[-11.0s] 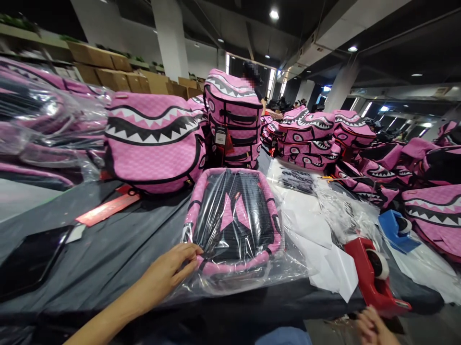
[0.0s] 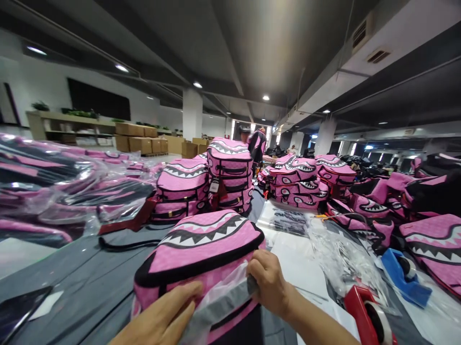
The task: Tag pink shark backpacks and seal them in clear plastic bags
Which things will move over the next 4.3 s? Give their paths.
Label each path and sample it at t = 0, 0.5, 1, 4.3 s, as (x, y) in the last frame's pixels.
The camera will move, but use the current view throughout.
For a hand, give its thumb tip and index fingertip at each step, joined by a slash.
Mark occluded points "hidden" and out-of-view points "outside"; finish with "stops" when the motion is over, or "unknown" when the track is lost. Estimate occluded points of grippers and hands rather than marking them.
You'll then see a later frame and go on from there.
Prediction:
pink shark backpack: (200, 261) (192, 263) (199, 277) (194, 281)
white handle wrapping paper: (223, 299) (214, 311) outside outside
right hand: (248, 273)/(248, 283) (239, 290)/(239, 302) outside (250, 328)/(247, 344)

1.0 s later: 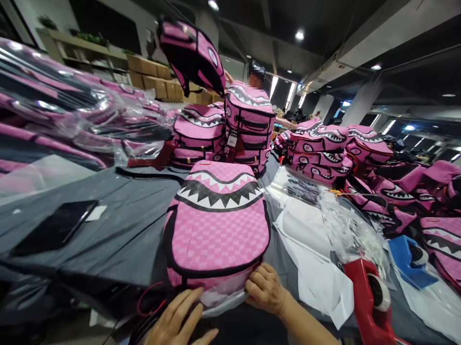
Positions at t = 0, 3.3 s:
white handle wrapping paper: (223, 297) (242, 291)
left hand: (201, 315)/(205, 305) (226, 304)/(213, 321)
right hand: (246, 287)/(245, 287) (260, 269)/(255, 278)

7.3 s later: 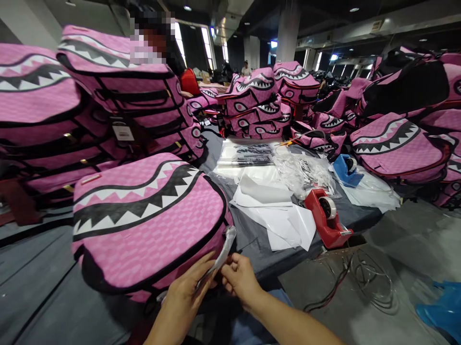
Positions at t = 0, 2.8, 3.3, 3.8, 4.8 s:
pink shark backpack: (150, 225) hidden hidden (145, 240) (145, 240)
white tissue paper sheet: hidden (286, 228) (287, 226) (288, 228) (280, 249)
right hand: (212, 267)/(220, 267) (283, 197)/(287, 189) (278, 209)/(279, 211) (277, 227)/(279, 223) (259, 246)/(258, 251)

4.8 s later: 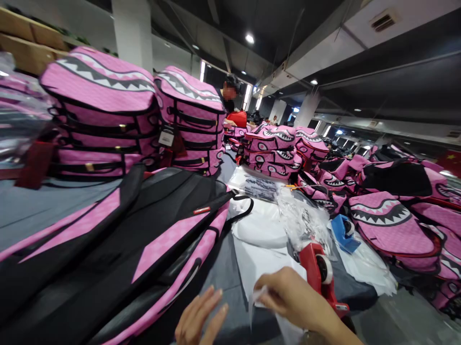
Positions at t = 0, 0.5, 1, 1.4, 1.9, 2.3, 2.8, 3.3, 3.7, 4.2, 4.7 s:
pink shark backpack: (126, 249) (126, 249) (136, 250) (106, 264) stops
white tissue paper sheet: (270, 307) (193, 332) outside (214, 313) outside (154, 342) (154, 340) outside (182, 330) (155, 333) outside
right hand: (254, 294)/(251, 301) (199, 316)/(208, 315) outside (199, 342)/outside (123, 344)/outside outside outside outside outside outside outside

